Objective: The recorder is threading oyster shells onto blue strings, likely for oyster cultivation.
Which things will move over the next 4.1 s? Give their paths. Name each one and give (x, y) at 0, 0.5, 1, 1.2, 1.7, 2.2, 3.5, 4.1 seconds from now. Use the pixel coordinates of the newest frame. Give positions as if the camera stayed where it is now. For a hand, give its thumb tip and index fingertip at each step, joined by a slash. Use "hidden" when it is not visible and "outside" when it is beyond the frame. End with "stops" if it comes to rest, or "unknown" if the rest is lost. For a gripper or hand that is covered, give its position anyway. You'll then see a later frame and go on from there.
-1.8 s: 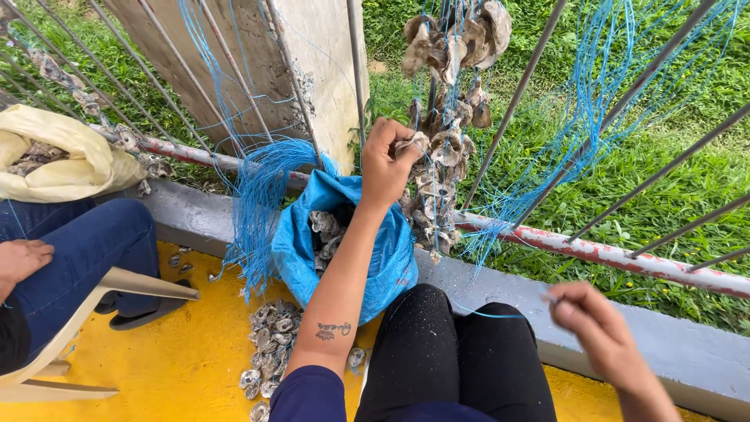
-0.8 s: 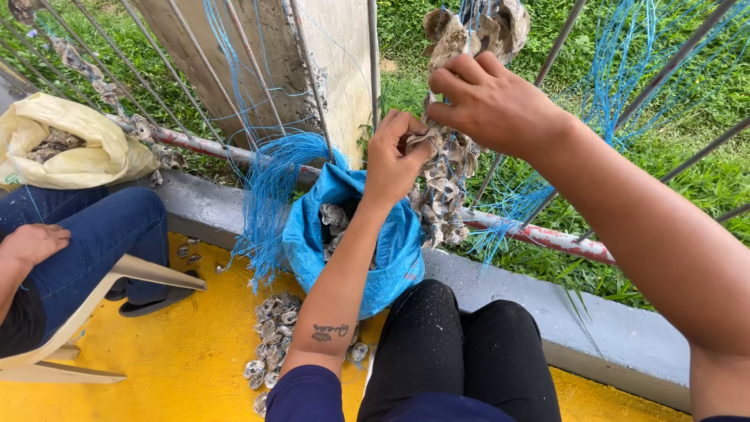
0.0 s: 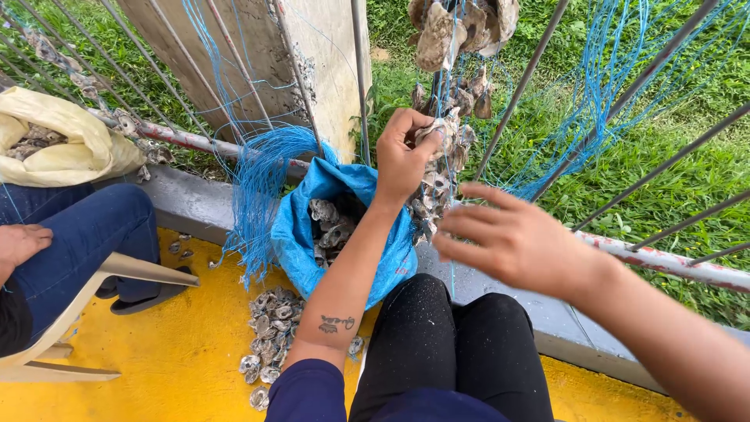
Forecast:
thin blue string: (451, 211) (458, 213) (455, 218) (453, 222) (458, 231) (459, 237) (446, 234) (461, 237)
large brownish oyster shell: (436, 131) (449, 122) (456, 125) (459, 129) (460, 138) (465, 144) (453, 140) (453, 140)
left hand: (440, 131)/(430, 131) (457, 122)/(447, 121) (463, 121)/(454, 120) (462, 123)/(454, 122) (465, 136)/(455, 134) (468, 141)/(459, 140) (363, 225)/(360, 217) (374, 226)/(365, 215)
right hand: (468, 253)/(437, 238) (466, 299)/(457, 292) (445, 318)/(444, 317) (441, 333)/(441, 332) (452, 339)/(447, 339) (452, 350)/(448, 350) (515, 322)/(500, 314) (512, 328)/(493, 323)

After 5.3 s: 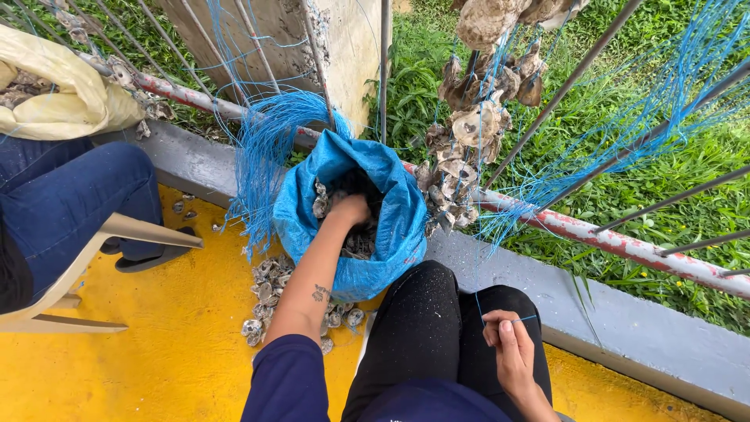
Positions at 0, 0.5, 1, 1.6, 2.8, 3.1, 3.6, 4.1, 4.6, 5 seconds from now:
thin blue string: (476, 229) (479, 225) (476, 225) (440, 213) (458, 208) (458, 215) (446, 163) (421, 153) (445, 184) (452, 204)
cream oval oyster shell: hidden hidden (357, 184) (346, 182) (432, 159) (438, 163) (457, 186) (456, 212) (469, 236) (470, 260)
left hand: (369, 215)/(363, 202) (383, 212)/(385, 195) (347, 175)/(343, 177) (332, 183)/(338, 180) (426, 160)/(449, 164) (429, 163)/(455, 169) (442, 172)/(449, 171) (454, 197)/(454, 197) (487, 257)/(483, 219) (491, 278)/(486, 257)
right hand: (505, 323)/(486, 319) (506, 321)/(487, 318) (514, 312)/(496, 304) (464, 257)/(455, 249) (484, 206)/(485, 201) (479, 205)/(480, 199) (475, 200)/(478, 186) (469, 211)/(469, 208) (478, 231)/(480, 225) (483, 263)/(481, 256)

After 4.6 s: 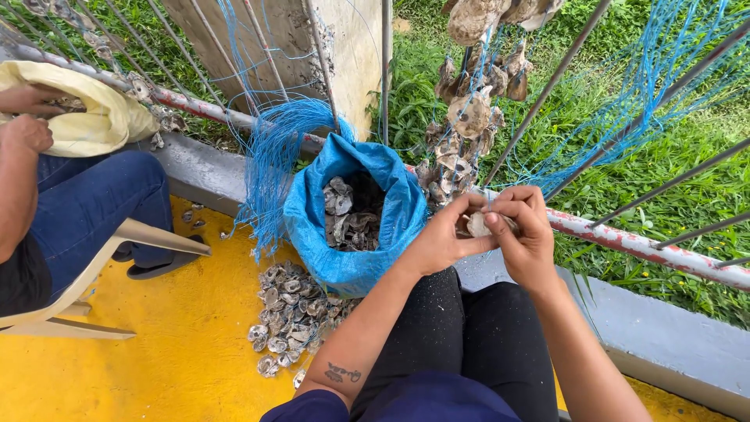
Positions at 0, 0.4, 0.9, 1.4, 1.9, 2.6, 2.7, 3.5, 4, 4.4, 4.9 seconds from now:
thin blue string: (455, 176) (462, 196) (458, 217) (480, 246) (490, 252) (473, 241) (473, 240) (472, 193) (474, 198) (474, 217) (470, 249)
cream oval oyster shell: (479, 224) (479, 250) (472, 263) (473, 236) (463, 179) (447, 195) (445, 196) (449, 200) (452, 202) stops
left hand: (496, 244)/(491, 210) (501, 267)/(496, 247) (473, 269)/(480, 260) (472, 242)/(479, 224) (471, 186)/(471, 166) (453, 198)/(451, 190) (452, 201)/(450, 194) (457, 206)/(456, 196) (459, 205)/(457, 196) stops
right hand: (487, 218)/(489, 213) (493, 250)/(491, 243) (556, 311)/(550, 308) (573, 361)/(570, 356) (543, 364)/(539, 360) (572, 264)/(569, 254) (558, 235)/(560, 225) (492, 195)/(473, 171) (488, 206)/(464, 174) (484, 260)/(467, 243) (454, 375)/(461, 357)

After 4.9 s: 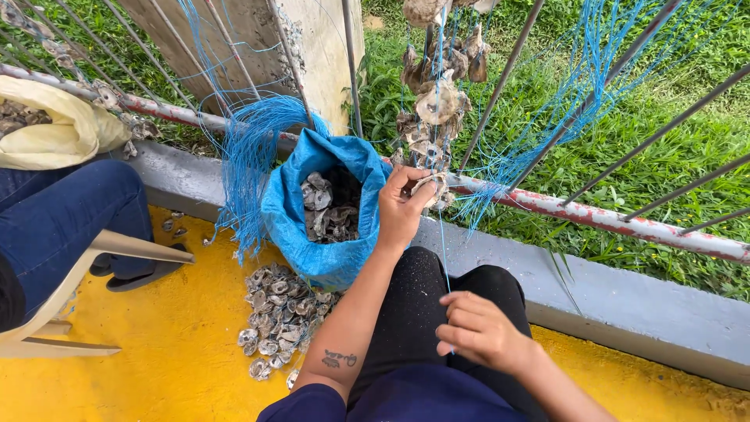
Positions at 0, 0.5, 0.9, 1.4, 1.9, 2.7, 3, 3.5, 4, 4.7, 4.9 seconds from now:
thin blue string: (443, 229) (442, 236) (452, 234) (453, 223) stops
cream oval oyster shell: (431, 188) (432, 186) (435, 183) (428, 143) stops
left hand: (435, 184)/(431, 179) (441, 188)/(441, 181) (449, 193)/(447, 182) (338, 177)/(339, 173) (380, 209)/(377, 199) (362, 205)/(357, 202) (366, 197)/(353, 185) (367, 210)/(363, 198) (371, 214)/(369, 204) (336, 186)/(334, 178) (328, 184)/(328, 177)
right hand: (434, 351)/(439, 333) (426, 363)/(430, 362) (441, 346)/(444, 348) (460, 324)/(454, 323) (454, 308)/(449, 309) stops

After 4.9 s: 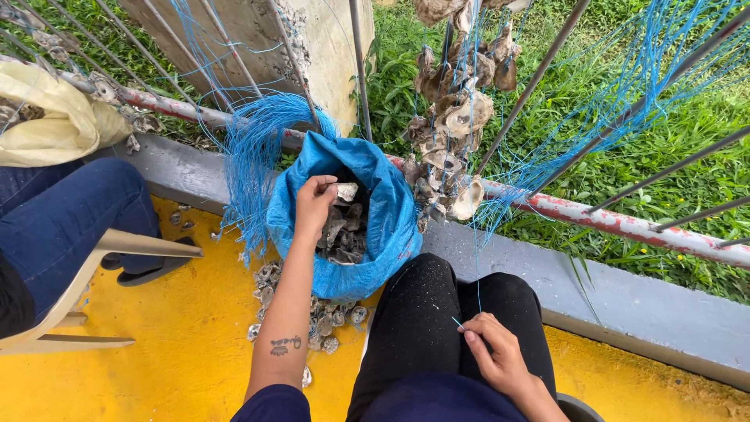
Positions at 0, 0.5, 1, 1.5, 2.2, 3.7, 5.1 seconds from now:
thin blue string: (475, 234) (459, 224) (441, 213) (444, 220) (445, 219) (443, 227) (456, 228)
small white oyster shell: (346, 191) (358, 183) (415, 205) (432, 210) (472, 249) (475, 268) (460, 258)
left hand: (336, 187)/(336, 180) (344, 189)/(342, 181) (392, 217)/(378, 209) (410, 223)/(398, 212) (445, 260)/(450, 260) (478, 275)/(473, 262) (466, 261)/(453, 235)
right hand: (468, 333)/(464, 331) (474, 297)/(469, 293) (457, 229)/(455, 225) (461, 228)/(460, 224) (471, 247)/(469, 245) (482, 275)/(485, 261) (476, 327)/(478, 327)

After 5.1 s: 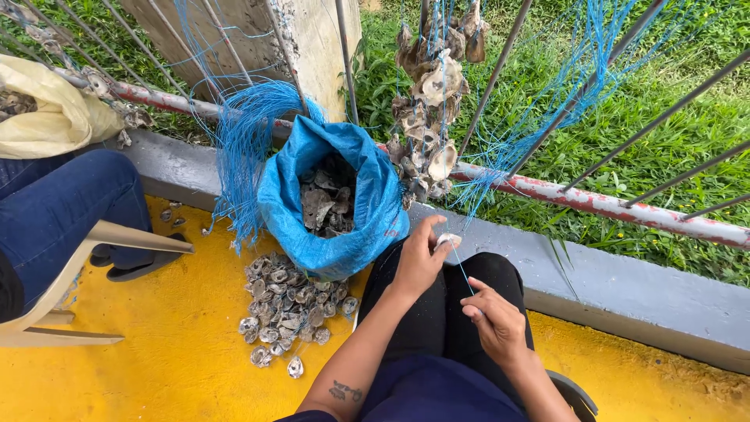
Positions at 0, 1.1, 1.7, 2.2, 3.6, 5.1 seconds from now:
thin blue string: (443, 211) (430, 214) (432, 201) (436, 204) (440, 232) (452, 202)
small white oyster shell: (449, 241) (431, 252) (432, 253) (428, 247) (437, 253) (455, 214)
left hand: (454, 244)/(441, 220) (441, 253)/(432, 251) (439, 253)/(431, 248) (432, 248)/(427, 242) (444, 251)/(437, 253) (332, 181)/(332, 175)
right hand: (464, 304)/(466, 304) (447, 233)/(446, 214) (443, 238)/(427, 221) (450, 237)/(443, 227) (417, 344)/(420, 338) (490, 280)/(484, 276)

